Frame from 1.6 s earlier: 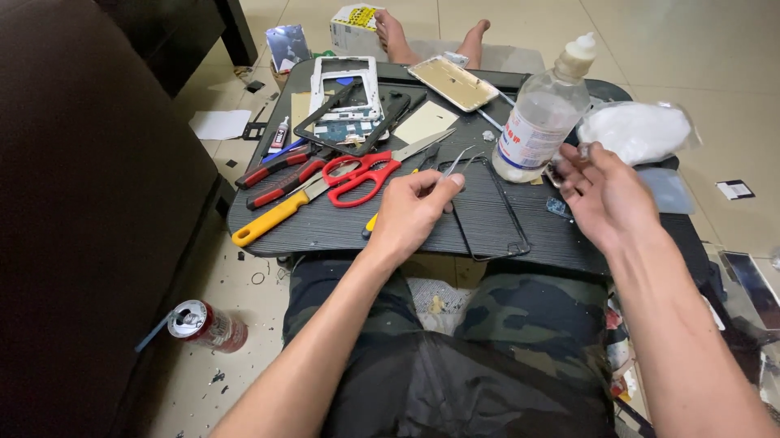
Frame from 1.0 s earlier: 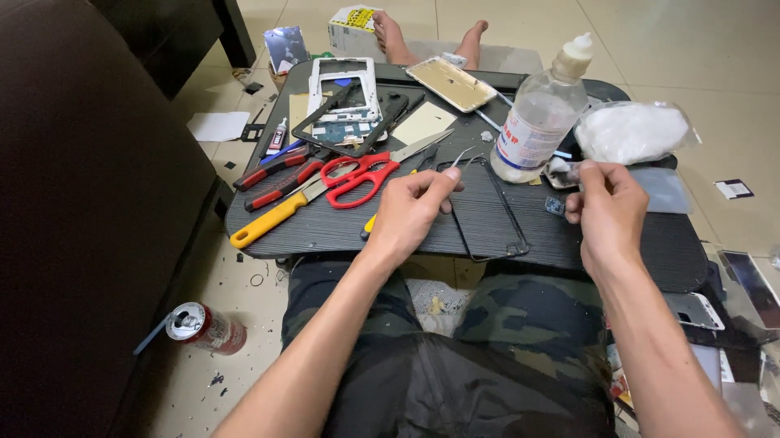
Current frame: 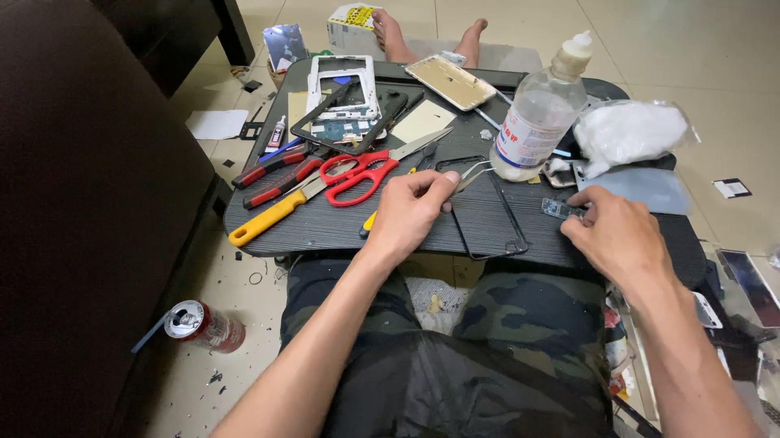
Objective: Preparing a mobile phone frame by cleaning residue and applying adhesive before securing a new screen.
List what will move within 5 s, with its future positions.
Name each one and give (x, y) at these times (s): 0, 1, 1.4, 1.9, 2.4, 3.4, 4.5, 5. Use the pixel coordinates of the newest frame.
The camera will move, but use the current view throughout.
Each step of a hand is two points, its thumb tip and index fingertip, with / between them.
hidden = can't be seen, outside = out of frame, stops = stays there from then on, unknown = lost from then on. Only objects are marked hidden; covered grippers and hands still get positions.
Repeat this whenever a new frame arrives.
curved metal tweezers: (464, 178) (469, 178) (471, 182) (476, 189) stops
small cotton wad: hidden (553, 174) (505, 178) (506, 187) stops
blue circuit board: (570, 213) (590, 205) (599, 201) stops
left hand: (451, 177)/(457, 200) (457, 182)/(461, 193) (465, 194)/(465, 186) (467, 198)/(467, 190) (463, 199)/(463, 195) (466, 201)/(463, 194) (464, 198)/(462, 196) (464, 189)/(464, 196)
right hand: (573, 228)/(578, 208) (556, 180)/(559, 176) (509, 188)/(502, 171) (505, 194)/(513, 177) (499, 195)/(503, 173) (501, 194)/(498, 182) stops

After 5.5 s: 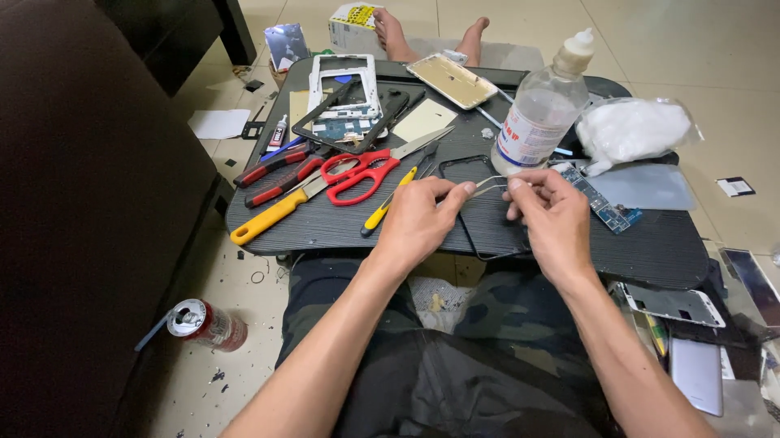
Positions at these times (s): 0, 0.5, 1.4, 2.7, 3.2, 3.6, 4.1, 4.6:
small cotton wad: (513, 180) (557, 172) (511, 184) (508, 182) (503, 184) stops
right hand: (514, 186)/(510, 181) (566, 172)/(592, 158) (515, 183)/(520, 178) (509, 189)/(518, 180) (509, 188)/(511, 180) (507, 189)/(505, 178) stops

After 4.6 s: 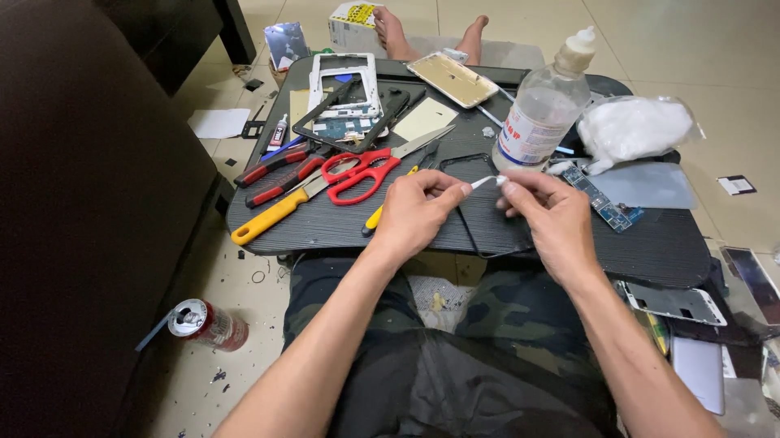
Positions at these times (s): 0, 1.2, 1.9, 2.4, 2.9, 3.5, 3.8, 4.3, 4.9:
curved metal tweezers: (474, 185) (454, 181) (457, 183) (458, 185) (456, 183) (457, 186) (457, 185) (453, 174) (449, 183)
small cotton wad: (501, 180) (479, 174) (480, 180) (480, 183) (478, 180) (477, 182) (475, 181) (468, 173) (463, 182)
clear plastic bottle with nozzle: (542, 111) (566, 184) (566, 189) (566, 189) (578, 148) (541, 106) stops
thin black phone frame: (489, 204) (489, 204) (489, 204) (489, 204) (489, 204) (489, 204) (489, 204) (478, 225) (477, 226)
left hand: (463, 194)/(461, 192) (445, 186)/(442, 190) (448, 189)/(444, 194) (448, 190)/(443, 196) (446, 189)/(441, 195) (448, 193)/(446, 192) (448, 192)/(448, 193) (446, 183)/(445, 178) (444, 191)/(444, 189)
right hand: (508, 187)/(505, 175) (567, 219)/(580, 151) (570, 220)/(573, 159) (575, 220)/(570, 157) (558, 179)/(617, 112) (512, 122)/(579, 91) (506, 201)/(519, 191) (498, 210)/(495, 201) (491, 209)/(487, 204)

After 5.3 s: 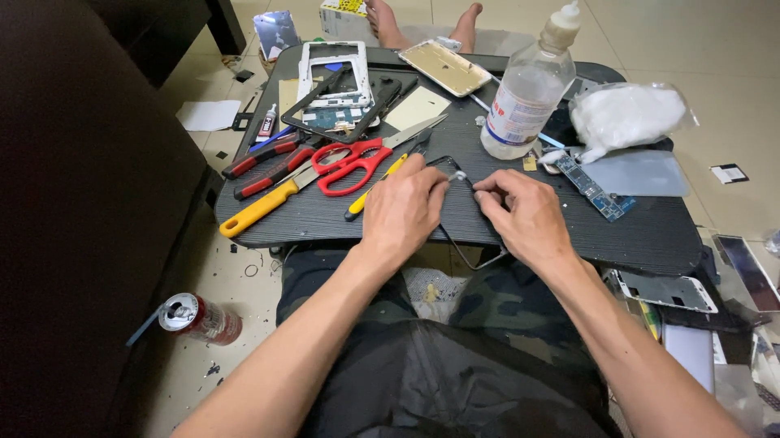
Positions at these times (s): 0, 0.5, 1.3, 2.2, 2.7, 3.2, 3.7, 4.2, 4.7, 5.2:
curved metal tweezers: (447, 178) (445, 175) (444, 171) (452, 185) (450, 181) (449, 179) (434, 161) (441, 169) (444, 176) (442, 175)
small cotton wad: (459, 175) (458, 172) (456, 167) (464, 181) (461, 177) (461, 175) (446, 161) (451, 165) (455, 172) (454, 171)
left hand: (440, 184)/(441, 183) (438, 181)/(438, 180) (435, 180)/(436, 177) (443, 192)/(443, 190) (443, 188)/(443, 187) (440, 187)/(441, 186) (427, 171)/(429, 168) (437, 177)/(436, 176) stops

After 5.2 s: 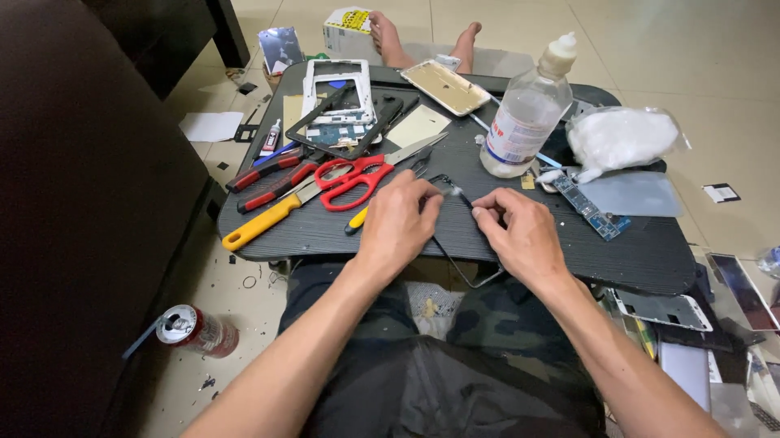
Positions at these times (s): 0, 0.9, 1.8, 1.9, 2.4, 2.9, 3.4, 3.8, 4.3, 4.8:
curved metal tweezers: (444, 195) (449, 200) (453, 204) (455, 204) (462, 214) (455, 205) (460, 214) (455, 208) (438, 187) (431, 182)
small cotton wad: (456, 191) (462, 197) (467, 203) (468, 202) (477, 213) (465, 202) (474, 213) (467, 206) (453, 180) (445, 174)
thin black phone frame: (464, 230) (464, 228) (461, 223) (460, 222) (454, 217) (454, 217) (453, 219) (453, 220) (466, 212) (467, 211)
left hand: (434, 199)/(435, 196) (443, 207)/(443, 204) (445, 210)/(447, 208) (446, 211)/(446, 208) (454, 221)/(453, 219) (446, 211)/(447, 211) (452, 220)/(451, 219) (447, 214)/(446, 213) (431, 195)/(433, 189) (424, 190)/(424, 184)
right hand: (480, 212)/(476, 207) (481, 211)/(477, 206) (499, 231)/(502, 235) (499, 230)/(502, 234) (498, 230)/(498, 231) (496, 229)/(496, 232) (497, 230)/(496, 229) (496, 229)/(495, 229) (514, 210)/(510, 211) (507, 203)/(500, 224)

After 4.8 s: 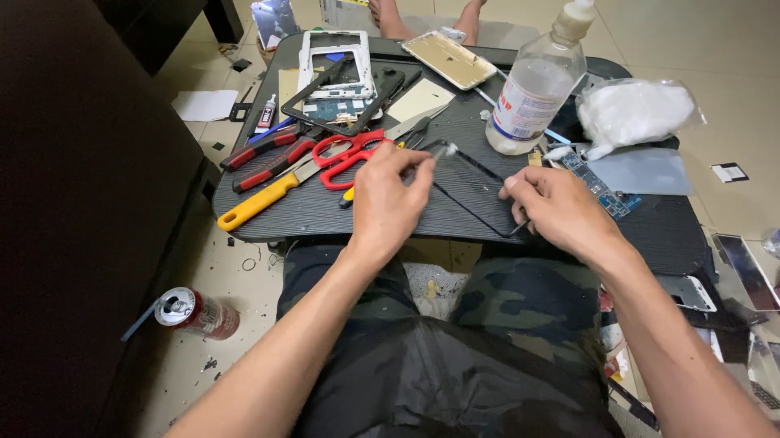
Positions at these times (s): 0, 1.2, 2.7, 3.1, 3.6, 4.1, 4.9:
curved metal tweezers: (436, 157) (444, 174) (455, 194) (444, 182) stops
small cotton wad: (451, 148) (459, 167) (474, 190) (457, 173) (456, 170) (455, 175) (459, 178)
thin black phone frame: (473, 189) (459, 180) (453, 183) stops
left hand: (429, 166)/(429, 159) (440, 181)/(439, 181) (451, 203)/(447, 208) (440, 190)/(436, 196) stops
right hand: (515, 180)/(506, 202) (500, 192)/(495, 200) (494, 201)/(492, 210) stops

